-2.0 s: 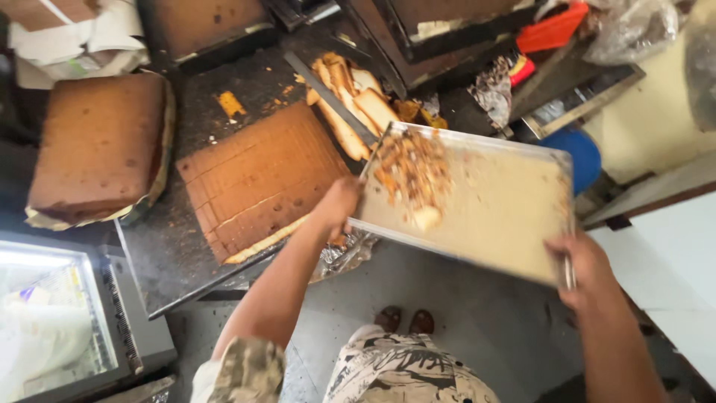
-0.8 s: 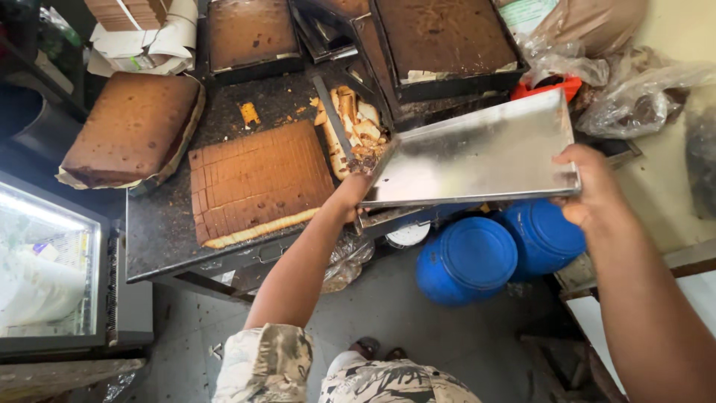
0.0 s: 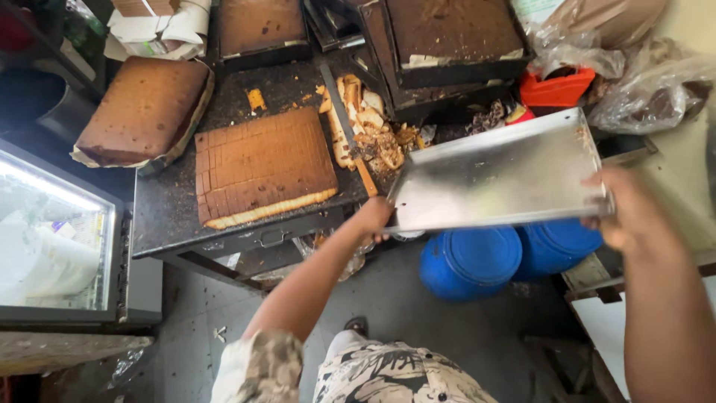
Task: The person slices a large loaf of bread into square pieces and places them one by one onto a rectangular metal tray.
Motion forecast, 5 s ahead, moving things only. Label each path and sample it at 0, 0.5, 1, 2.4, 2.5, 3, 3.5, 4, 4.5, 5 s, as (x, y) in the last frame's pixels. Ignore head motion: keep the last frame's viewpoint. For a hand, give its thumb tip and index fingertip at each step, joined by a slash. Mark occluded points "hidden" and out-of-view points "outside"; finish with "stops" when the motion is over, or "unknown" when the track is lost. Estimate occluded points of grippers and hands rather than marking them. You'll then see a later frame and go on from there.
rectangular metal tray: (500, 175) (453, 164) (444, 21) (220, 30) (211, 46) (291, 129) (361, 145) (363, 139) (206, 133) (125, 215)
uncut bread slab on baking paper: (147, 111) (147, 111) (147, 111) (147, 111) (147, 111) (165, 119) (170, 126) (206, 39) (213, 57) (213, 57)
left hand: (391, 208)/(395, 220) (318, 220)/(320, 201) (235, 204)/(234, 202) (73, 204)/(109, 204) (74, 195)/(117, 189) (127, 116)/(152, 114) (171, 106)/(198, 106) (184, 104)/(213, 99) (139, 162)/(165, 159) (79, 225)/(92, 229)
right hand: (590, 181)/(582, 180) (515, 221)/(516, 206) (453, 92)/(448, 93) (246, 112)/(259, 80) (227, 131)/(239, 102) (265, 213)/(289, 188) (332, 209)/(348, 203) (321, 203)/(335, 200) (189, 240)/(203, 231) (208, 206)/(216, 201)

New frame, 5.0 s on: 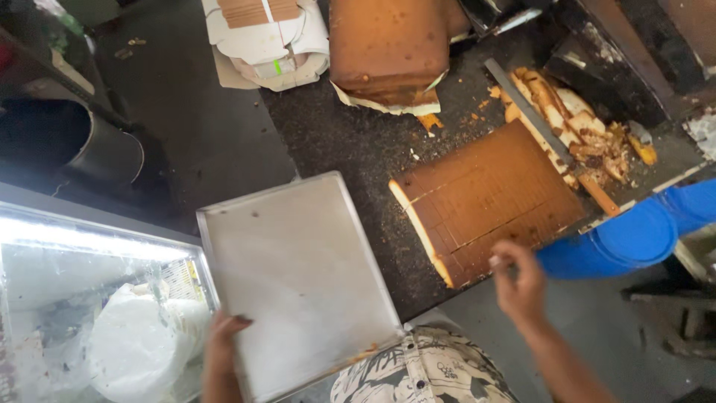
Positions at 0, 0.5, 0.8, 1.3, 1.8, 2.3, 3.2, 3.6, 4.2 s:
rectangular metal tray: (298, 282) (363, 260) (367, 247) (376, 244) (374, 238) (375, 232) (373, 238) stops
sliced bread slab: (488, 201) (488, 199) (486, 193) (500, 181) stops
left hand: (241, 310)/(251, 308) (324, 284)/(294, 258) (327, 273)/(297, 247) (324, 268)/(310, 255) (316, 265)/(305, 252) (308, 242)/(297, 233) (520, 291)/(498, 256) (481, 259)/(462, 247) (486, 257)/(457, 247)
right hand: (492, 261)/(494, 253) (547, 223)/(580, 217) (534, 201)/(569, 197) (401, 286)/(412, 243) (301, 240)/(291, 212) (387, 338)/(377, 326) (522, 298)/(526, 257) (504, 243)/(514, 225) (503, 236)/(511, 224)

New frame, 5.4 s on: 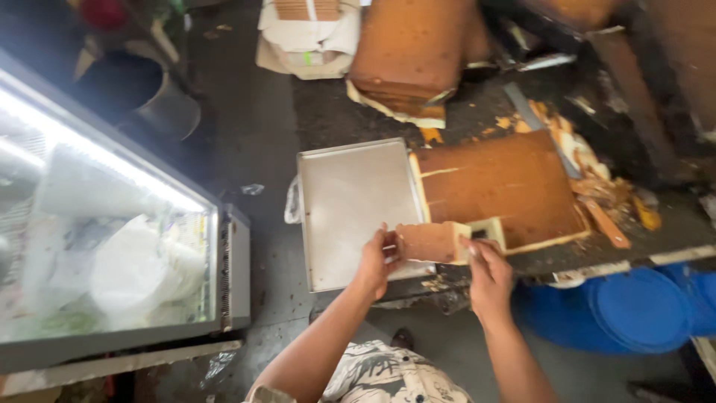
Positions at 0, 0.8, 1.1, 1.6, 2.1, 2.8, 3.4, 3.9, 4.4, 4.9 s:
stack of bread slices: (432, 243) (359, 235) (361, 232) (357, 235) (360, 224) (358, 229) (356, 232) (333, 193) (315, 156) (308, 147)
left hand: (384, 228)/(402, 238) (345, 259)/(345, 245) (347, 261)/(341, 247) (354, 261)/(350, 251) (359, 258)/(350, 255) (357, 256)/(351, 256) (344, 255)/(356, 250) (335, 223)/(338, 211) (324, 191)/(328, 176) (317, 198)/(333, 194)
right hand: (467, 253)/(466, 240) (382, 229)/(376, 233) (385, 226)/(377, 230) (371, 227)/(368, 233) (374, 208)/(367, 221) (363, 213)/(361, 219) (360, 222)/(357, 228) (343, 186)/(343, 192) (323, 146)/(326, 154) (329, 156)/(353, 144)

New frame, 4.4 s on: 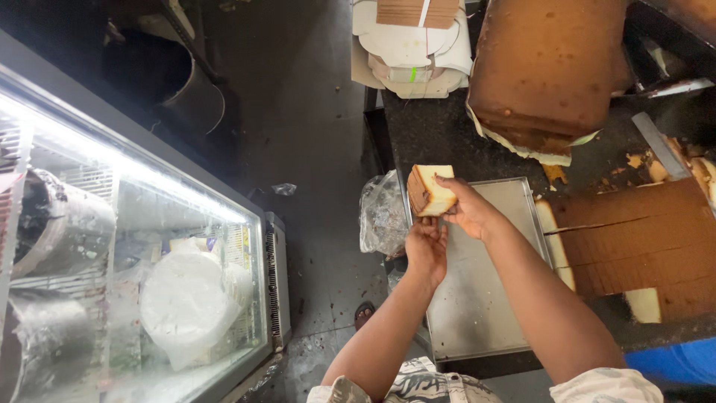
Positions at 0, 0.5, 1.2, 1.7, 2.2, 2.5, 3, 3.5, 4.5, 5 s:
stack of bread slices: (431, 190) (423, 179) (423, 179) (423, 179) (423, 179) (423, 179) (423, 179) (423, 179) (412, 178) (410, 175)
stack of bread slices: hidden hidden (621, 268) (613, 269) (606, 270) (619, 279) (481, 246) (477, 203) (447, 179) (448, 173)
left hand: (431, 227)/(428, 205) (430, 238)/(443, 232) (591, 296)/(570, 274) (560, 274)/(561, 272) (577, 277)/(572, 266) (562, 279)/(556, 270) (445, 253)/(453, 246) (449, 229)/(449, 219) (440, 204)/(435, 165) (525, 242)/(512, 230)
right hand: (440, 179)/(430, 181) (452, 193)/(472, 175) (675, 313)/outside (630, 285)/(655, 267) (619, 267)/(633, 264) (649, 289)/(655, 281) (497, 244)/(484, 234) (488, 194)/(476, 195) (456, 165)/(457, 170) (632, 260)/(641, 249)

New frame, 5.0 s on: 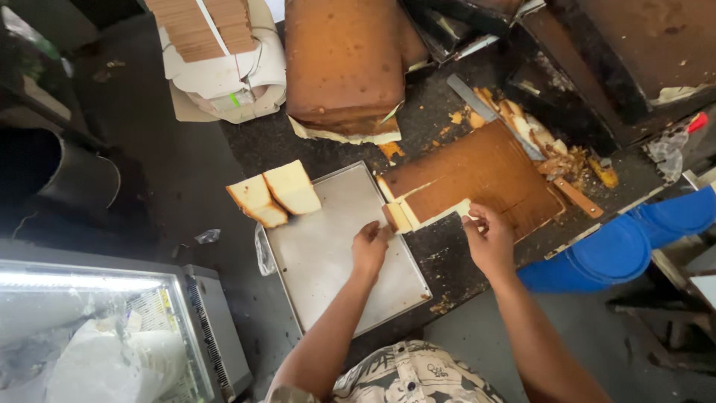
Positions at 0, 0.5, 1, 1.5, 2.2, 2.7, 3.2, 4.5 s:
stack of bread slices: (427, 205) (429, 201) (423, 199) (425, 202) (358, 232) (334, 186) (329, 181) (329, 181)
stack of bread slices: hidden hidden hidden hidden (401, 182) (401, 182) (401, 182) (427, 173)
left hand: (386, 229)/(377, 222) (412, 215)/(396, 216) (406, 212)/(393, 212) (387, 219)/(393, 217) (332, 250)/(353, 253) (326, 219)/(344, 211) (327, 239)/(332, 228) (408, 196)/(380, 179)
right hand: (461, 218)/(467, 206) (445, 213)/(459, 196) (439, 204)/(452, 195) (432, 214)/(448, 192) (361, 240)/(379, 210) (336, 186)/(337, 179) (363, 168)/(356, 174) (419, 199)/(435, 179)

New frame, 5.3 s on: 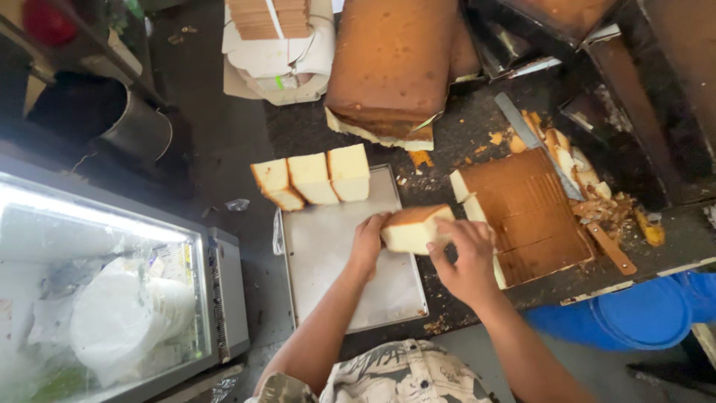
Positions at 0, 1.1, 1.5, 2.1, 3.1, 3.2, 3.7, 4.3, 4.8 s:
stack of bread slices: (417, 228) (393, 215) (387, 181) (380, 164) (377, 171) stops
single bread slice: (459, 186) (459, 186) (459, 186) (459, 186) (452, 179) (434, 186) (384, 169) (388, 153) (393, 152)
left hand: (380, 214)/(385, 210) (374, 225)/(387, 223) (367, 215)/(365, 199) (366, 213)/(366, 193) (379, 194)/(383, 172) (383, 207)/(387, 183) (366, 218)/(366, 193) (362, 219)/(360, 195) (362, 214)/(360, 191)
right hand: (430, 245)/(438, 224) (409, 212)/(402, 213) (397, 177)/(392, 179) (380, 165)/(384, 169) (447, 191)/(447, 183) (443, 186)/(447, 176) (374, 155)/(366, 140) (390, 172)/(387, 125) (397, 145)/(411, 137)

